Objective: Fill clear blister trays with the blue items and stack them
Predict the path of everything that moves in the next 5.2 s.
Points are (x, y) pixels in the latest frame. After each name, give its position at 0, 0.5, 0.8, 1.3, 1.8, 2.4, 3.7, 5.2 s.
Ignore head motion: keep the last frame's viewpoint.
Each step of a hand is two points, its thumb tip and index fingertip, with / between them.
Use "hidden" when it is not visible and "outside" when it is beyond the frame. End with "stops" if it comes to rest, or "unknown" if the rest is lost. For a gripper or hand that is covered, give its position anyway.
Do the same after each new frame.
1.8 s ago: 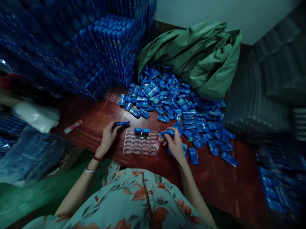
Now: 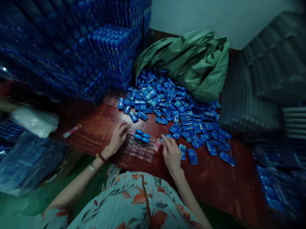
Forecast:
small blue packet: (133, 116) (128, 119) (120, 133) (134, 142) (136, 141) (137, 137) stops
small blue packet: (166, 139) (166, 143) (157, 149) (145, 144) (144, 144) (146, 139) stops
small blue packet: (142, 116) (142, 116) (142, 116) (142, 116) (142, 116) (144, 122) (139, 143) (136, 140)
small blue packet: (162, 121) (162, 121) (162, 121) (162, 121) (162, 121) (160, 122) (146, 144) (145, 142)
small blue packet: hidden hidden hidden hidden hidden hidden (128, 109) (124, 120)
left hand: (128, 128)/(132, 126) (132, 123)/(133, 118) (117, 134)/(117, 131) (130, 148)/(137, 143) (133, 146)/(141, 141) (146, 117)/(140, 115) (135, 149)/(142, 145) (125, 122)/(127, 118)
right hand: (163, 142)/(161, 134) (167, 145)/(167, 141) (160, 152)/(159, 146) (149, 147)/(144, 144) (142, 147)/(139, 144) (162, 125)/(162, 117) (144, 147)/(141, 146) (152, 154)/(144, 150)

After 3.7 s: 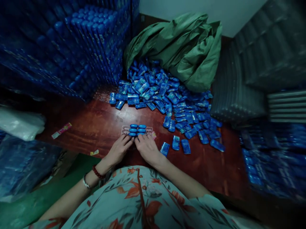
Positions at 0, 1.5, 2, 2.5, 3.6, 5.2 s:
small blue packet: (132, 139) (128, 133) stops
small blue packet: (120, 104) (117, 116) (121, 144) (129, 139) (129, 137) (129, 137)
small blue packet: hidden (139, 144) (134, 143) (135, 141) (137, 138) (137, 138)
small blue packet: hidden hidden hidden (128, 105) (122, 114) (127, 147)
small blue packet: hidden hidden hidden (139, 106) (141, 105) (146, 148)
left hand: (130, 145)/(137, 140) (119, 119)/(120, 114) (118, 147)/(124, 140) (131, 147)/(135, 143) (124, 116)/(125, 109) (124, 150)/(128, 149)
right hand: (139, 142)/(136, 141) (148, 148)/(140, 144) (139, 146)/(134, 143) (141, 144)/(136, 141) (148, 110)/(145, 107) (149, 149)/(149, 149)

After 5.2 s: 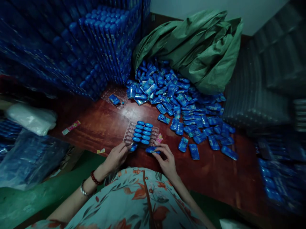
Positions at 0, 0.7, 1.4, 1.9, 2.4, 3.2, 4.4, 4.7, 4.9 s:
small blue packet: (133, 148) (130, 147) (133, 145) (136, 143) (136, 138) stops
small blue packet: (152, 150) (151, 147) (145, 148) (145, 145) (145, 139) stops
small blue packet: (114, 100) (114, 100) (114, 100) (114, 100) (114, 100) (114, 100) (111, 96) (111, 94) (107, 94)
left hand: (129, 151)/(133, 149) (129, 151)/(128, 143) (130, 149)/(136, 148) (134, 148)/(140, 145) (132, 143)/(140, 140) (128, 110)/(126, 104) (118, 99)/(112, 92) (113, 95)/(110, 90) (103, 93)/(106, 96)
right hand: (155, 152)/(155, 152) (153, 150)/(152, 144) (142, 148)/(148, 147) (152, 148)/(149, 147) (143, 142)/(144, 143) (165, 121)/(162, 113) (165, 119)/(164, 116) (165, 122)/(160, 118) (164, 123)/(158, 120)

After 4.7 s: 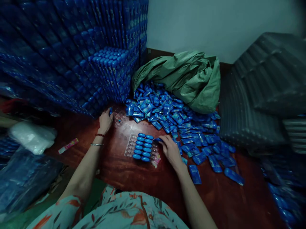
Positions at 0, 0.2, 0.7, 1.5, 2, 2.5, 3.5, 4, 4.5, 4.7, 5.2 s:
empty clear blister tray: (116, 118) (116, 118) (116, 118) (116, 118) (116, 118) (116, 118) (100, 126) (97, 127) (101, 128) stops
small blue packet: (110, 113) (106, 113) (124, 133) (131, 137) stops
left hand: (112, 113)/(109, 109) (103, 113)/(105, 115) (123, 137)/(123, 133) (129, 139)/(132, 136) (130, 136)/(136, 134) (127, 134)/(131, 128) (105, 138)/(105, 136) (88, 140)/(85, 131) (177, 204)/(187, 205) (174, 194)/(184, 195) (136, 149)/(136, 142)
right hand: (161, 141)/(157, 137) (160, 141)/(155, 138) (157, 142)/(151, 138) (154, 142)/(150, 140) (153, 140)/(151, 137) (153, 142)/(150, 135) (164, 146)/(161, 142) (167, 152)/(162, 148) (175, 182)/(170, 182) (192, 193)/(185, 195) (219, 210)/(213, 207)

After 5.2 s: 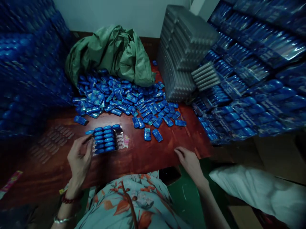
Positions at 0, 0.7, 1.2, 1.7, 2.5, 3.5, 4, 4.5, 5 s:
small blue packet: (147, 134) (144, 132) (74, 146) (81, 138) (75, 140) stops
small blue packet: (157, 135) (157, 137) (116, 133) (111, 132) (105, 131) stops
small blue packet: (81, 120) (81, 120) (81, 120) (81, 120) (79, 120) (83, 145) (84, 144) (80, 146) (80, 146)
small blue packet: hidden (135, 123) (135, 123) (135, 123) (133, 123) (112, 137) (110, 135) (103, 135) (103, 135)
small blue packet: hidden hidden hidden hidden hidden hidden hidden (77, 109) (89, 117)
small blue packet: hidden hidden hidden hidden hidden (136, 122) (136, 122) (136, 121) (129, 140)
left hand: (93, 142)/(92, 136) (145, 140)/(148, 131) (78, 149)/(76, 143) (84, 144)/(88, 137) (79, 124)/(74, 121) (81, 149)/(87, 143) (86, 147)/(92, 147) (82, 125)/(85, 126) (93, 120)/(88, 114)
right hand: (175, 150)/(173, 150) (158, 140)/(158, 134) (122, 134)/(120, 132) (118, 134)/(114, 135) (133, 121)/(135, 118) (122, 138)/(117, 136) (118, 137)/(113, 137) (134, 124)/(136, 120) (128, 142)/(128, 140)

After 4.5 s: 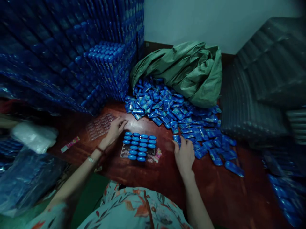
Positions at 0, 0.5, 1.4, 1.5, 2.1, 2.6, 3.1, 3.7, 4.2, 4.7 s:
small blue packet: (129, 108) (132, 116) (123, 151) (123, 151) (123, 147) stops
small blue packet: (177, 140) (162, 157) (150, 153) (149, 152) (149, 150) stops
small blue packet: hidden hidden (134, 118) (134, 118) (136, 118) (126, 123) (119, 156) (121, 153) (122, 152) (123, 151)
small blue packet: hidden hidden hidden hidden (167, 125) (171, 128) (155, 153) (149, 153) stops
left hand: (128, 124)/(129, 125) (134, 120)/(132, 113) (120, 154)/(127, 149) (122, 154)/(129, 152) (134, 123)/(136, 119) (126, 125)/(128, 121) (113, 162)/(118, 155) (118, 159)/(125, 152) (121, 155)/(127, 154) (118, 144)/(123, 138)
right hand: (173, 142)/(176, 138) (161, 158)/(161, 155) (154, 154)/(149, 156) (154, 154)/(149, 156) (151, 154)/(147, 151) (170, 131)/(174, 125) (156, 155)/(153, 151) (156, 157)/(149, 153) (153, 156)/(145, 154) (161, 132)/(158, 131)

